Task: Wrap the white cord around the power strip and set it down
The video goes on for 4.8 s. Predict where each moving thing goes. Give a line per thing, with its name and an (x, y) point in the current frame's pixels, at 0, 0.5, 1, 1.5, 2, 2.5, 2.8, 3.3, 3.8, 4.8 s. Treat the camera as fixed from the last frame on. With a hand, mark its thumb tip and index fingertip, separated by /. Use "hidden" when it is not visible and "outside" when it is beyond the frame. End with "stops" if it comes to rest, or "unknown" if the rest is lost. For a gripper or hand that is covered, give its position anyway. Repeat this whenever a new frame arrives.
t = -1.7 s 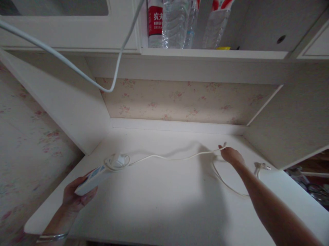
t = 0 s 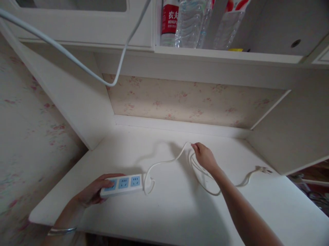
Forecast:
white power strip with blue sockets: (125, 184) (113, 157) (114, 157) (116, 158) (111, 159) stops
white power cord with plug: (191, 150) (194, 154) (183, 164) (182, 165) (183, 163) (182, 165) (183, 165) (190, 162) (184, 161) (186, 156)
left hand: (114, 181)/(121, 175) (100, 164)/(104, 162) unknown
right hand: (192, 145)/(193, 149) (195, 154)/(194, 157) (169, 171)/(165, 170) (164, 175)/(159, 171) (217, 179)/(216, 176) (224, 181)/(223, 183) (229, 183)/(227, 182) (220, 180)/(215, 175) (211, 178)/(207, 174) (262, 131)/(260, 132)

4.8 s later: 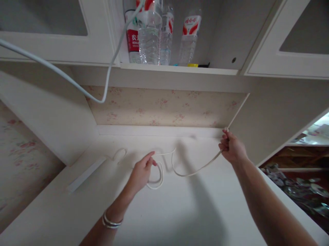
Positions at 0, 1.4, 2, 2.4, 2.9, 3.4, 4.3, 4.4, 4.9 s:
white power cord with plug: (164, 161) (155, 144) (160, 147) (168, 152) (160, 154) (171, 160) (175, 171) (176, 169) (175, 175)
left hand: (151, 158)/(154, 153) (156, 148)/(158, 149) (164, 144)/(160, 141) (179, 165)/(180, 157) (167, 153)/(170, 160) unknown
right hand: (226, 131)/(225, 132) (198, 142)/(198, 145) (183, 147)/(181, 155) (171, 152)/(172, 157) (174, 160)/(170, 156) (177, 164)/(173, 164) (185, 168)/(185, 160) (186, 168)/(186, 162) (185, 175)/(183, 168)

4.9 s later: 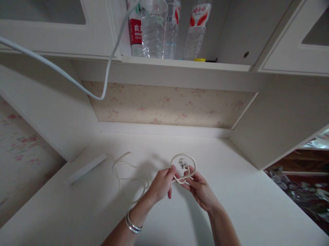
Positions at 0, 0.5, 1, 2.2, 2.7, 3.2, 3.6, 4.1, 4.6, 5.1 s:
white power cord with plug: (176, 176) (176, 177) (176, 181) (186, 177) (188, 177) (183, 179) (168, 163) (174, 173) (171, 171) (171, 170)
left hand: (174, 166)/(179, 179) (176, 168)/(180, 184) (177, 173)/(179, 188) (186, 171)/(190, 186) (187, 177)/(186, 192) (174, 186)/(172, 199) (157, 156)/(158, 164) (181, 175)/(182, 178) (175, 171)/(177, 171) (169, 166)/(172, 163)
right hand: (187, 176)/(185, 169) (191, 179)/(193, 167) (192, 176)/(189, 161) (206, 161)/(205, 153) (206, 144)/(207, 141) (220, 138)/(223, 137) (200, 157)/(199, 154) (177, 157)/(181, 155) (182, 159)/(180, 158) (176, 170)/(175, 164)

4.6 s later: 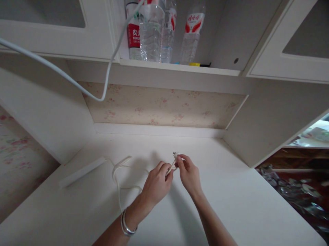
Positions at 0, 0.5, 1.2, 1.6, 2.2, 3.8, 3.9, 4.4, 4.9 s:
white power cord with plug: (169, 171) (169, 170) (162, 185) (164, 188) (174, 178) (166, 181) (167, 180) (168, 182) (170, 176)
left hand: (172, 171)/(174, 171) (167, 166)/(170, 163) (166, 167)/(166, 169) (169, 171)/(171, 173) (169, 165)/(176, 176) (174, 161)/(176, 164) (175, 161)/(177, 166) (172, 163)/(175, 181) (174, 174)/(175, 166)
right hand: (180, 159)/(177, 158) (174, 169)/(172, 164) (176, 174)/(174, 164) (170, 176)/(166, 175) (189, 156)/(185, 155) (175, 169)/(173, 168) (177, 165)/(173, 165) (173, 164)/(173, 170) (177, 160)/(178, 157)

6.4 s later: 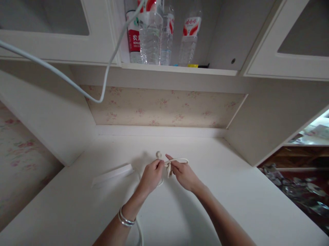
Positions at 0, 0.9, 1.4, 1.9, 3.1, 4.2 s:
white power cord with plug: (168, 168) (172, 179) (176, 175) (168, 185) (174, 172) (180, 158)
left hand: (163, 161)/(165, 169) (174, 170)/(171, 170) (171, 171)/(169, 172) (168, 169)/(169, 170) (165, 176)/(164, 182) (160, 181)/(155, 184)
right hand: (172, 167)/(164, 167) (177, 178)/(171, 176) (174, 181)/(170, 174) (173, 183)/(168, 172) (192, 160)/(193, 160) unknown

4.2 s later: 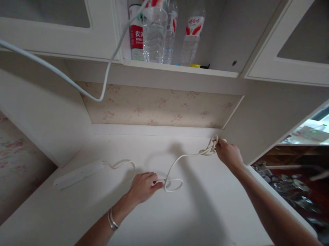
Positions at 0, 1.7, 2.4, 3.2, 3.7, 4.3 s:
white power cord with plug: (180, 158) (177, 162) (169, 168) (174, 177) (176, 188) (181, 192)
left hand: (160, 181)/(154, 185) (146, 179)/(144, 189) (176, 182)/(178, 175) (174, 191)/(174, 186) (172, 185)/(176, 184) (169, 181)/(166, 183)

